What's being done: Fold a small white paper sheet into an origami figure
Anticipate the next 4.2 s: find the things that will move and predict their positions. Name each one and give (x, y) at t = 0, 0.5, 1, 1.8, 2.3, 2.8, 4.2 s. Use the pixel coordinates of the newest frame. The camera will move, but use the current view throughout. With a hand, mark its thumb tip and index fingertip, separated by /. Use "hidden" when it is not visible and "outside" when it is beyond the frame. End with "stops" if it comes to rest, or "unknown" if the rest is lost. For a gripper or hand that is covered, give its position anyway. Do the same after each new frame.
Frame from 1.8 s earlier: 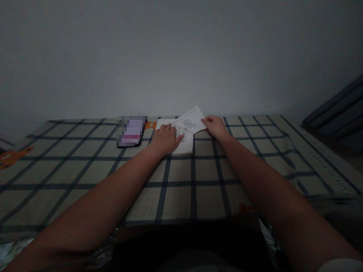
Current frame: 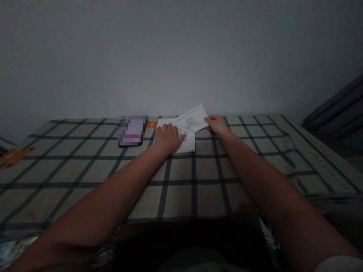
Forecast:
small white printed paper sheet: (192, 120) (194, 118) (195, 117) (198, 114) (202, 111) (214, 103) (188, 137)
white paper notepad: (175, 135) (175, 135) (175, 135) (172, 135) (171, 135) (169, 133) (168, 133)
left hand: (185, 135)/(176, 130) (185, 135)/(175, 131) (185, 135)/(175, 130) (182, 134)/(178, 126) (183, 135)/(176, 127) (177, 132)/(170, 124) (184, 126)/(185, 126)
right hand: (205, 119)/(205, 122) (208, 118)/(207, 120) (211, 117)/(210, 118) (209, 114)/(209, 116) (213, 114)/(214, 117) (225, 108)/(225, 110) (200, 113)/(200, 122)

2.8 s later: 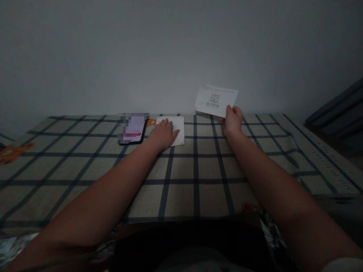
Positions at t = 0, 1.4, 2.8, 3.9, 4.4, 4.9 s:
small white printed paper sheet: (216, 101) (190, 136) (188, 135) (179, 115) (184, 119) (184, 118)
left hand: (178, 130)/(171, 122) (186, 124)/(187, 124) (185, 123)/(184, 125) (172, 114)/(171, 114) (183, 120)/(178, 113) (182, 120)/(179, 112)
right hand: (228, 106)/(227, 108) (202, 111)/(202, 120) (199, 115)/(200, 116) (190, 124)/(190, 124) (195, 116)/(198, 118) (195, 118)/(196, 118)

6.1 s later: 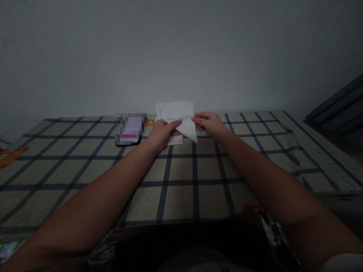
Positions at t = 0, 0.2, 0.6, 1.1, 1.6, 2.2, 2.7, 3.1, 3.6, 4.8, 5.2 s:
small white printed paper sheet: (179, 119) (179, 119) (179, 119) (182, 117) (184, 116) (184, 116) (184, 116) (183, 117) (183, 117) (183, 119) (187, 112)
left hand: (182, 122)/(181, 117) (182, 122)/(180, 117) (183, 122)/(181, 117) (180, 117)/(178, 119) (176, 113)/(173, 120) (174, 112)/(169, 119) (174, 112)/(172, 118) (182, 120)/(179, 125) (182, 121)/(178, 125) (182, 123)/(181, 124) (186, 126)/(188, 127)
right hand: (191, 119)/(192, 119) (191, 120)/(191, 120) (191, 120)/(191, 120) (193, 118)/(194, 119) (194, 118)/(195, 118) (194, 118)/(195, 118) (194, 117)/(195, 118) (191, 118)/(193, 119) (191, 119)/(192, 121) (189, 124)/(194, 132) (192, 118)/(197, 128)

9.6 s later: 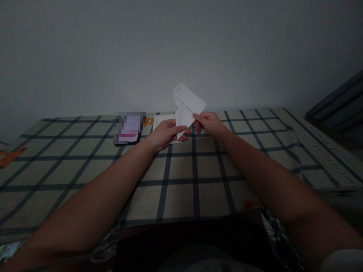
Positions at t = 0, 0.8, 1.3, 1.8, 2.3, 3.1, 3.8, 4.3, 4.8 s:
small white printed paper sheet: (187, 108) (191, 106) (193, 104) (194, 103) (197, 100) (195, 104) (184, 116) stops
left hand: (188, 128)/(188, 126) (188, 127)/(190, 125) (189, 128)/(190, 127) (188, 130)/(190, 128) (186, 131)/(191, 125) (186, 132)/(190, 126) (187, 125)/(186, 125) (185, 124)/(184, 124) (183, 120)/(181, 123)
right hand: (189, 113)/(195, 125) (189, 117)/(194, 127) (190, 116)/(196, 126) (192, 114)/(197, 124) (194, 112)/(198, 121) (193, 114)/(198, 125) (188, 126)/(194, 134) (191, 119)/(198, 129) (192, 119)/(198, 128)

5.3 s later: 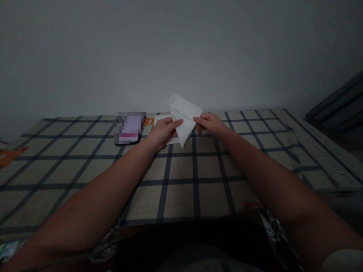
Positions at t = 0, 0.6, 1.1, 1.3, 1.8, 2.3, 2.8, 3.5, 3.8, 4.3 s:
small white printed paper sheet: (185, 117) (188, 112) (190, 108) (191, 107) (193, 104) (194, 103) (187, 112) (185, 116) (184, 120) (185, 121)
left hand: (184, 120)/(183, 122) (186, 120)/(182, 127) (187, 123)/(184, 128) (187, 122)/(187, 127) (187, 126)/(188, 128) (187, 125)/(188, 128) (184, 121)/(182, 124) (181, 118)/(180, 122) (179, 116)/(177, 121) (179, 116)/(175, 119)
right hand: (192, 118)/(198, 128) (195, 114)/(200, 125) (196, 112)/(201, 122) (198, 111)/(202, 122) (199, 107)/(203, 120) (199, 107)/(203, 120) (194, 115)/(200, 126) stops

